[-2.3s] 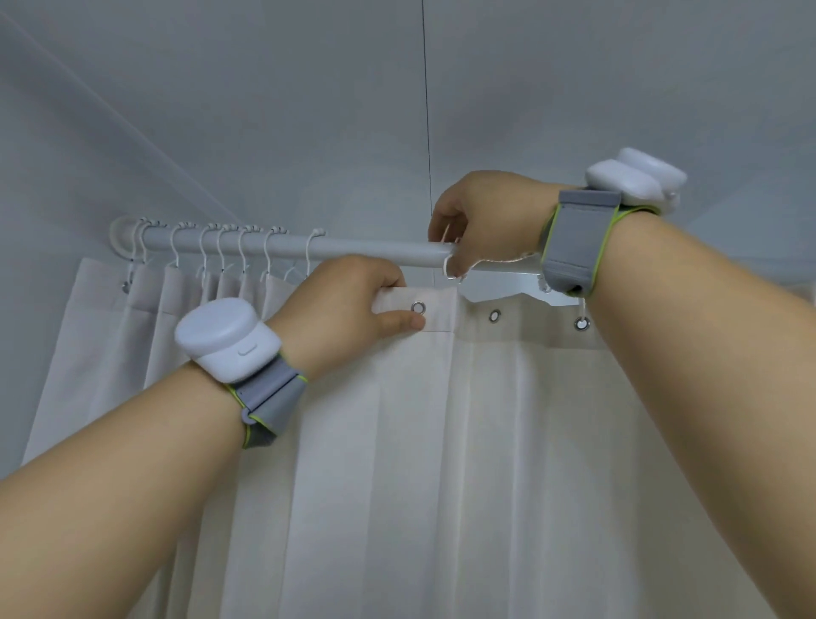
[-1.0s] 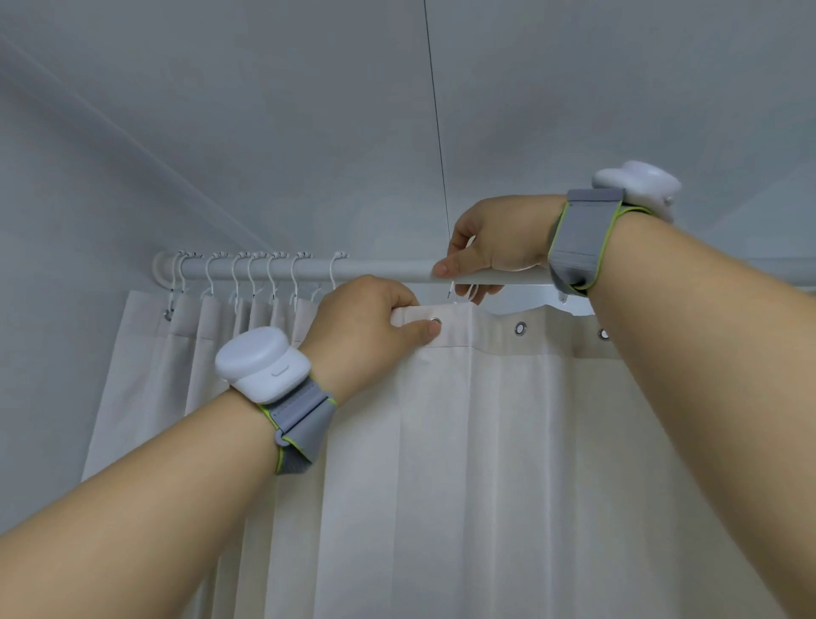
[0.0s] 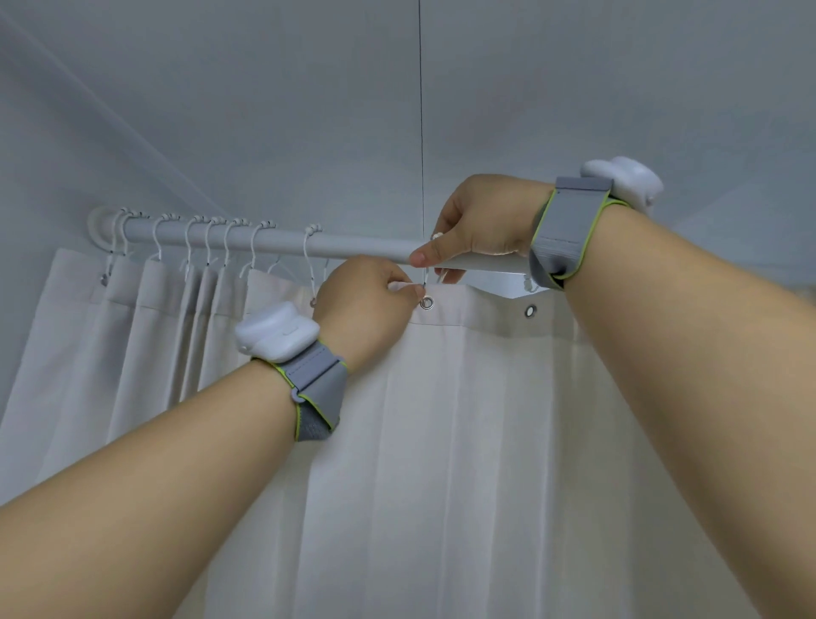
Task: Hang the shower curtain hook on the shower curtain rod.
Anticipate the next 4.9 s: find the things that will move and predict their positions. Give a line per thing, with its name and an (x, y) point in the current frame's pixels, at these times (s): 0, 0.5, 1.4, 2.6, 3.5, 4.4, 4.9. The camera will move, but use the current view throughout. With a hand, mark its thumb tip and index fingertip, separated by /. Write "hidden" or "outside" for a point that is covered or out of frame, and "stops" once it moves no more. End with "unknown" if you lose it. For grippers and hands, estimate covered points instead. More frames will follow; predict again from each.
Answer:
white shower curtain: (414, 453) (413, 452) (409, 456) (408, 468) (476, 475) (457, 467) (438, 464)
white curtain hook: (430, 268) (428, 266) (407, 260) (392, 259) (370, 247) stops
white curtain hook: hidden hidden hidden hidden (537, 270) (498, 264) (477, 271)
left hand: (417, 281)/(414, 301) (414, 278)/(407, 299) (414, 285)/(404, 294) (396, 281)/(390, 290) (522, 307)/(493, 282) (483, 314)/(454, 299) (458, 303)/(443, 318)
right hand: (404, 258)/(433, 265) (401, 251)/(426, 264) (396, 264)/(422, 270) (385, 260)/(414, 264) (514, 238)/(528, 242) (466, 272)/(499, 260) (467, 261)/(459, 262)

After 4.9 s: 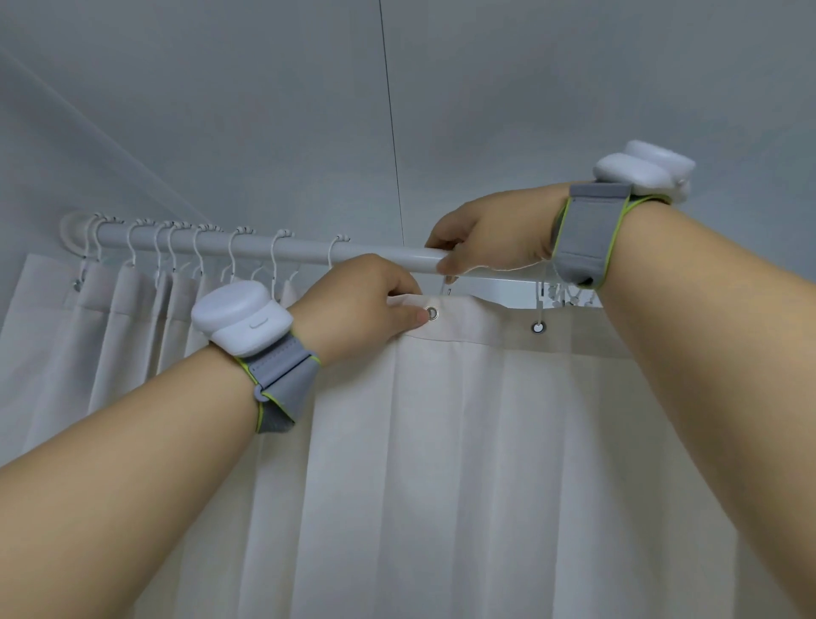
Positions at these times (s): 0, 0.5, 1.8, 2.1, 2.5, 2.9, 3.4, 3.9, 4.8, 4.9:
white curtain hook: (449, 276) (457, 269) (446, 261) (434, 268) (431, 269) (429, 270) (420, 268) (421, 271) (413, 266) (412, 266)
left hand: (430, 307)/(414, 322) (427, 308)/(392, 321) (441, 306)/(410, 328) (423, 297)/(408, 318) (418, 284)/(415, 299) (408, 283)/(397, 299) (410, 291)/(402, 312) (442, 297)/(421, 301) (415, 291)/(407, 302) (416, 289)/(407, 301)
right hand: (438, 266)/(432, 267) (467, 292)/(432, 262) (447, 281)/(425, 252) (427, 272)/(422, 245) (431, 270)/(428, 243) (429, 273)/(425, 243) (413, 255)/(420, 247) (400, 263)/(415, 253) (396, 275)/(408, 249) (397, 274)/(410, 248)

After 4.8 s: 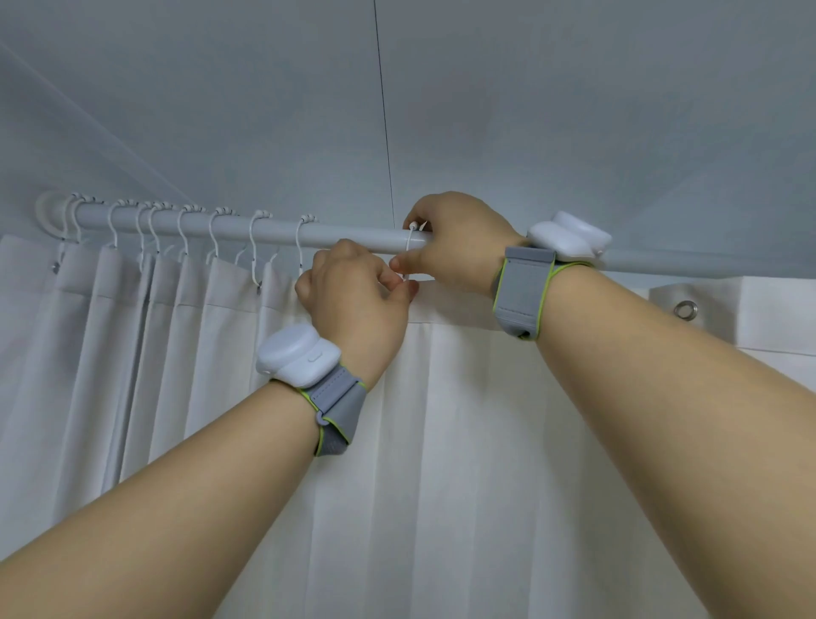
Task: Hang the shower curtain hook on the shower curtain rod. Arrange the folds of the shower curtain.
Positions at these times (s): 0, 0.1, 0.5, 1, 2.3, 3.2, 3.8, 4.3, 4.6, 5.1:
white shower curtain: (408, 453) (412, 455) (414, 455) (379, 510) (353, 489) outside outside outside outside outside
white curtain hook: (409, 249) (408, 249) (417, 249) (250, 248) stops
left hand: (410, 274)/(402, 285) (412, 273)/(402, 285) (412, 271)/(407, 283) (324, 379)/(269, 300) (231, 401)/(227, 440) outside outside outside outside outside
right hand: (391, 258)/(403, 232) (392, 257)/(405, 230) (398, 256)/(408, 231) (373, 400)/(422, 324) (228, 417)/(254, 360) outside/(63, 594) outside outside outside outside

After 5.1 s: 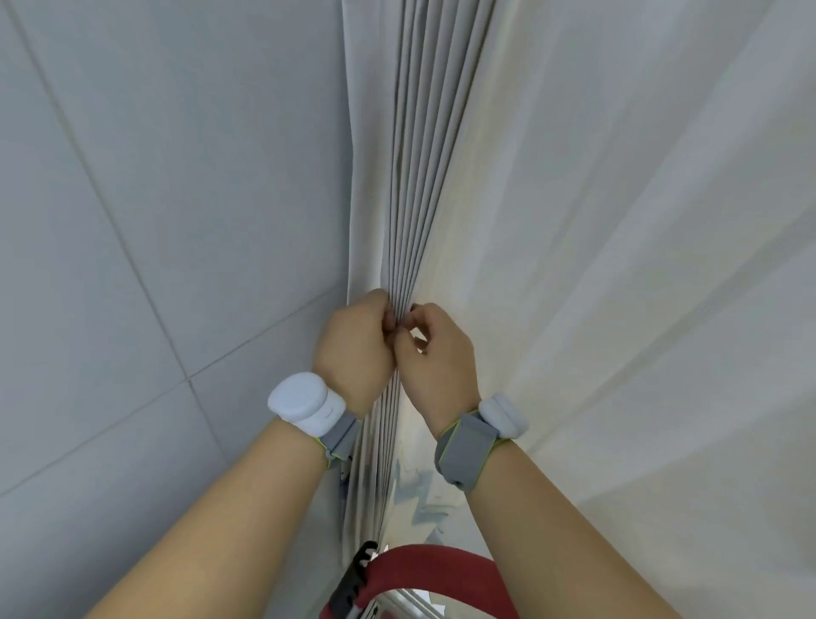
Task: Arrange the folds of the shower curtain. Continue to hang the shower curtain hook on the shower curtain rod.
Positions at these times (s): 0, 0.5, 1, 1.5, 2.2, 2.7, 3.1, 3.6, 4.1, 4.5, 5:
white shower curtain: (497, 255) (639, 77) hidden hidden hidden hidden hidden outside hidden hidden hidden
left hand: (383, 332)/(385, 330) (498, 179)/(519, 144) outside unknown
right hand: (400, 333)/(396, 332) (509, 132)/(505, 104) unknown

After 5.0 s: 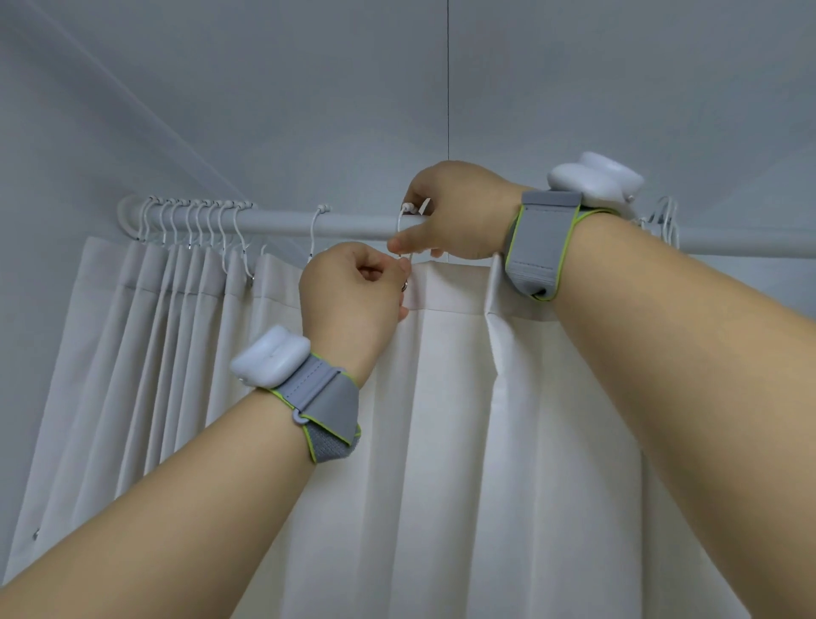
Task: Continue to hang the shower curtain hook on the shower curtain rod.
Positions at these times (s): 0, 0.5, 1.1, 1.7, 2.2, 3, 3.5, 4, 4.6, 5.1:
white shower curtain: (414, 440) (406, 444) (402, 451) (407, 453) (421, 455) (455, 457) (441, 454) (403, 447) (402, 442) (396, 436)
white curtain hook: (402, 237) (380, 234) (360, 229) stops
white curtain hook: hidden hidden hidden hidden hidden (623, 259) (534, 253) (448, 237) (446, 237) (419, 241)
left hand: (400, 257)/(403, 276) (383, 261)/(379, 249) (414, 267)/(384, 275) (474, 270)/(445, 287) (474, 271)/(448, 297) (504, 278)/(476, 309) (487, 274)/(456, 309) (423, 267)/(397, 294) (425, 270)/(399, 296) (426, 272)/(385, 302)
right hand: (390, 243)/(414, 224) (379, 271)/(404, 263) (456, 296)/(460, 286) (458, 289)/(462, 273) (468, 242)/(480, 235) (621, 226)/(628, 225) (512, 249)/(507, 232) (428, 197)/(432, 216) (438, 227)/(426, 213) (406, 229)/(429, 235)

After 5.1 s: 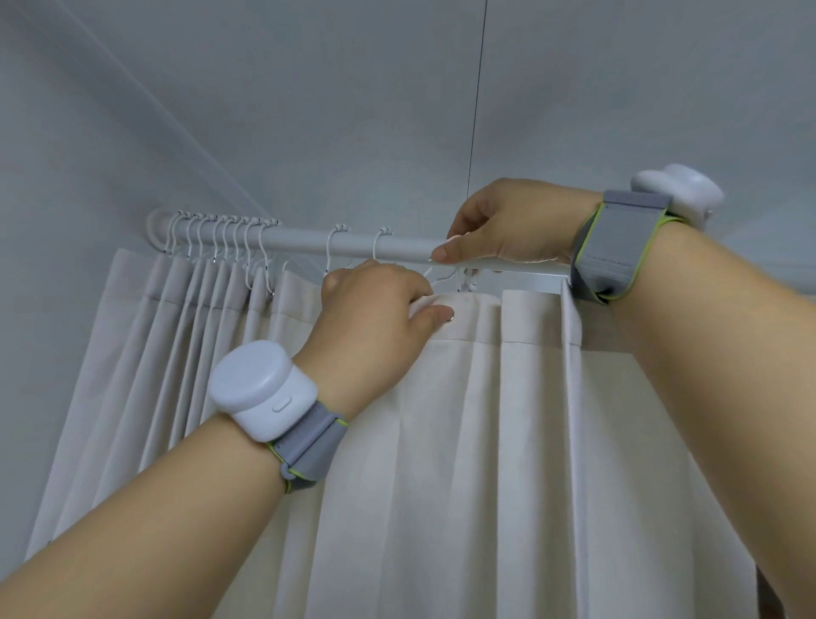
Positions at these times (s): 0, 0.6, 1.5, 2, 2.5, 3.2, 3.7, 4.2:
white shower curtain: (414, 459) (415, 464) (450, 457) (453, 466) (451, 468) (442, 476) (444, 472) (437, 473)
white curtain hook: (440, 264) (459, 264) (484, 265) (482, 271) (474, 267) (462, 264) (467, 264) (405, 258)
white curtain hook: hidden hidden hidden (532, 282) (532, 282) (532, 282) (515, 270) (500, 260)
left hand: (447, 295)/(407, 325) (445, 289)/(429, 309) (459, 265)/(456, 299) (455, 279)/(448, 304) (478, 288)/(455, 279) (450, 287)/(448, 301) (453, 289)/(449, 304) (392, 288)/(388, 293)
right hand: (428, 253)/(449, 258) (436, 254)/(453, 252) (461, 266)/(463, 239) (455, 259)/(466, 239) (449, 250)/(465, 242) (434, 270)/(448, 258) (441, 276)/(452, 258) (453, 279)/(451, 241)

